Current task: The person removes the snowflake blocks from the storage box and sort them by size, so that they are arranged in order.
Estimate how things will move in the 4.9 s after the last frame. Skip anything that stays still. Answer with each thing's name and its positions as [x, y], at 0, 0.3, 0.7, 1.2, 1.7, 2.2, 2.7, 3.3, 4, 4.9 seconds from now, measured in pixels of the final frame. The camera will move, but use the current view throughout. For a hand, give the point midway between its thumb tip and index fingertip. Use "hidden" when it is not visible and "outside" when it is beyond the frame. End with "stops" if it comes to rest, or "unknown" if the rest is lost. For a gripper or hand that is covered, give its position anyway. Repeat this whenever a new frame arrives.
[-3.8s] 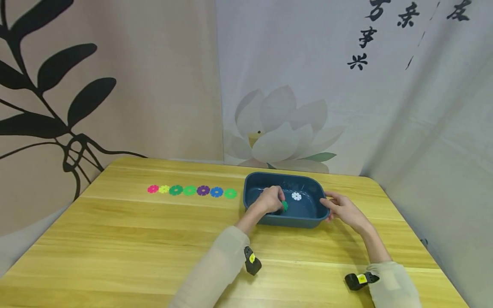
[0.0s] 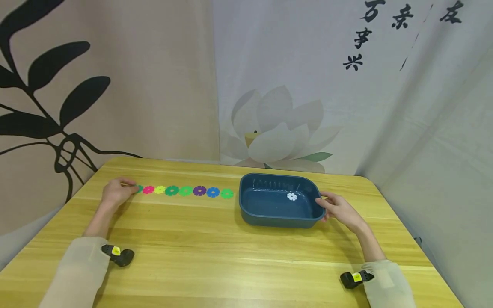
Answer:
white snowflake block: [292, 196] [292, 196] [292, 196] [292, 196] [292, 196] [292, 196] [292, 196] [292, 196] [292, 196] [287, 205]
left hand: [133, 186] [131, 181] [154, 174] [190, 173] [224, 178] [250, 184] [268, 191] [283, 193] [288, 198] [283, 205]

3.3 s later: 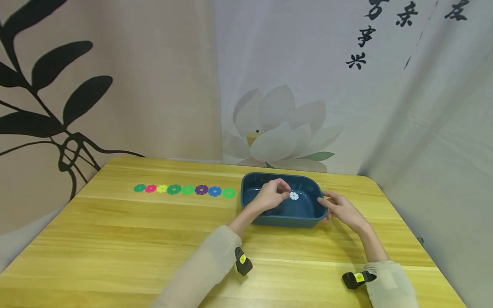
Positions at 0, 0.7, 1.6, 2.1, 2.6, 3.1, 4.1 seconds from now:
white snowflake block: [293, 195] [294, 195] [288, 204] [290, 202] [281, 191] [264, 184] [211, 178]
left hand: [285, 193] [289, 198] [285, 204] [285, 199] [278, 189] [259, 182] [207, 175]

